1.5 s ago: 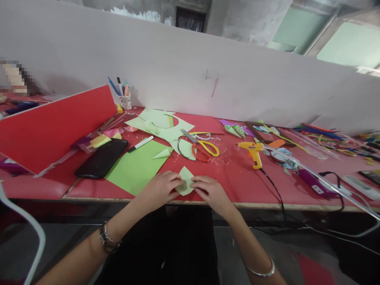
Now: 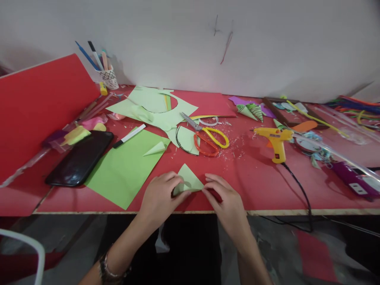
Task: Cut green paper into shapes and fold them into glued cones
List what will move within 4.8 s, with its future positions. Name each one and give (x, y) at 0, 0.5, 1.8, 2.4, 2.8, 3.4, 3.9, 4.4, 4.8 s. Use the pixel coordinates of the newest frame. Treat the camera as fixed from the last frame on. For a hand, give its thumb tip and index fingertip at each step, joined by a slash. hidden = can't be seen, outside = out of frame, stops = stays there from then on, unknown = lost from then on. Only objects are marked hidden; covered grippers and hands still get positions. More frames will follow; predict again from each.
light green folded paper piece: (188, 180) (188, 180) (184, 180) (184, 183) (181, 187) (180, 183) (177, 192) (184, 187) (182, 188)
left hand: (190, 191)/(183, 189) (184, 186)/(176, 193) (169, 189)/(171, 185) (172, 216)/(180, 198) (165, 199)/(173, 191) (178, 206)/(183, 188) (169, 204)/(177, 194) (173, 201)/(175, 198) (172, 199)/(169, 201)
right hand: (207, 189)/(203, 190) (205, 187)/(203, 189) (200, 202)/(184, 192) (210, 206)/(200, 190) (189, 214)/(181, 189) (185, 216)/(180, 192) (183, 203)/(181, 203) (186, 192)/(191, 198) (185, 191)/(190, 195)

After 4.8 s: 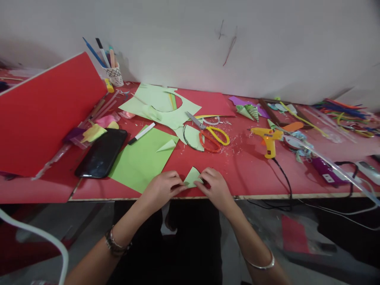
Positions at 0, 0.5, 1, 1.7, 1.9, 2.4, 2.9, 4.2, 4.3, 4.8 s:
left hand: (186, 187)/(182, 189) (185, 191)/(183, 189) (179, 202)/(188, 187) (174, 207)/(189, 195) (174, 208)/(188, 195) (177, 214)/(192, 190) (177, 215)/(192, 188) (189, 190)/(194, 178) (190, 192)/(195, 177) (186, 185)/(191, 180)
right hand: (195, 181)/(199, 183) (196, 177)/(199, 181) (195, 176)/(198, 180) (195, 173)/(198, 178) (195, 172)/(199, 177) (194, 171)/(198, 176) (197, 172)/(201, 176) (196, 170)/(199, 174) (196, 170)/(200, 173) (197, 190)/(195, 190)

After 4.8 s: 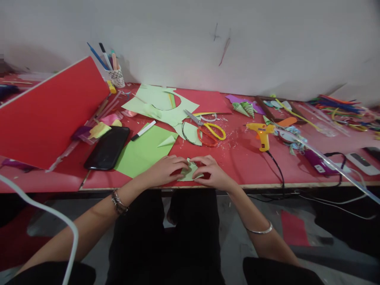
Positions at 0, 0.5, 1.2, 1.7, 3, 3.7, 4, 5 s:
left hand: (184, 175)/(189, 172) (182, 177)/(187, 169) (182, 177)/(182, 172) (183, 178)/(181, 172) (181, 180)/(191, 171) (181, 181)/(191, 169) (180, 180)/(189, 175) (185, 176)/(181, 174)
right hand: (195, 180)/(193, 180) (187, 178)/(186, 178) (182, 174)/(184, 174) (186, 173)/(188, 171) (192, 164)/(196, 163) (189, 172)/(191, 158) (189, 170)/(191, 158) (185, 174)/(187, 173)

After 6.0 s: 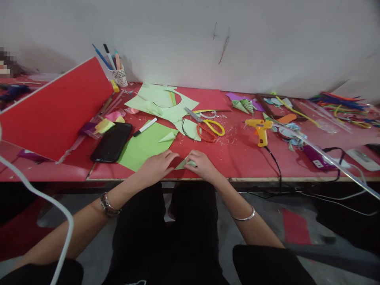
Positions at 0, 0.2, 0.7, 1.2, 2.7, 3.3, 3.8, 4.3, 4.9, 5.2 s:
left hand: (174, 166)/(178, 159) (177, 176)/(184, 169) (179, 173)/(183, 169) (180, 171)/(184, 167) (181, 171)/(180, 170) (182, 171)/(181, 170) (180, 172)/(182, 168) (180, 172)/(190, 166) stops
right hand: (183, 166)/(186, 165) (184, 166)/(186, 164) (185, 170)/(184, 169) (183, 170)/(184, 170) (181, 169)/(183, 167) (182, 170)/(184, 167) (183, 169)/(186, 165) (190, 163)/(195, 165) (188, 167)/(193, 152) (181, 170)/(186, 151)

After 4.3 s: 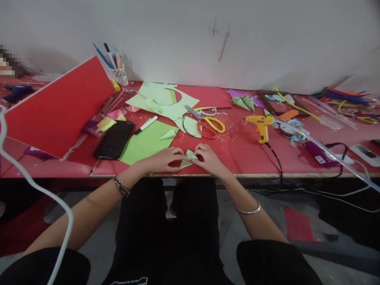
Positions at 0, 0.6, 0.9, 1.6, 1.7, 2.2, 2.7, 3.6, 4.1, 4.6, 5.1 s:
light green folded paper piece: (188, 159) (190, 159) (187, 160) (190, 159) (190, 159) (189, 159) (183, 137) (191, 147) (183, 147) (183, 149) (181, 150)
yellow hot glue gun: (262, 126) (262, 126) (262, 126) (262, 126) (262, 126) (262, 126) (262, 126) (262, 126) (262, 126) (263, 118) (206, 145)
left hand: (180, 168)/(191, 162) (180, 169)/(191, 162) (179, 170)/(191, 160) (180, 170)/(192, 158) (180, 171)/(191, 157) (180, 174)/(190, 152) (185, 138)/(176, 146) (186, 142)/(177, 147) (180, 139)/(170, 144) stops
right hand: (191, 160)/(196, 161) (189, 163)/(194, 148) (182, 166)/(187, 148) (202, 160)/(202, 148) (204, 159)/(202, 148) (196, 162)/(189, 152) (192, 141)/(188, 143) (207, 142)/(200, 144) (253, 132)/(268, 127) (256, 131)/(259, 128) (205, 154)/(212, 145)

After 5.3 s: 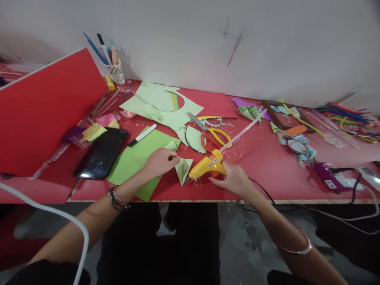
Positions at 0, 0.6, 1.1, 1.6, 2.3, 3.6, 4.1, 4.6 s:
yellow hot glue gun: (210, 165) (207, 165) (207, 164) (206, 163) (210, 159) (214, 150) (214, 147) (215, 145)
right hand: (211, 176)/(215, 167) (212, 175)/(213, 170) (214, 172)/(214, 168) (215, 171)/(215, 168) (217, 166)/(218, 164) (223, 159)/(222, 154) (225, 157)/(225, 152) (225, 156)/(225, 151)

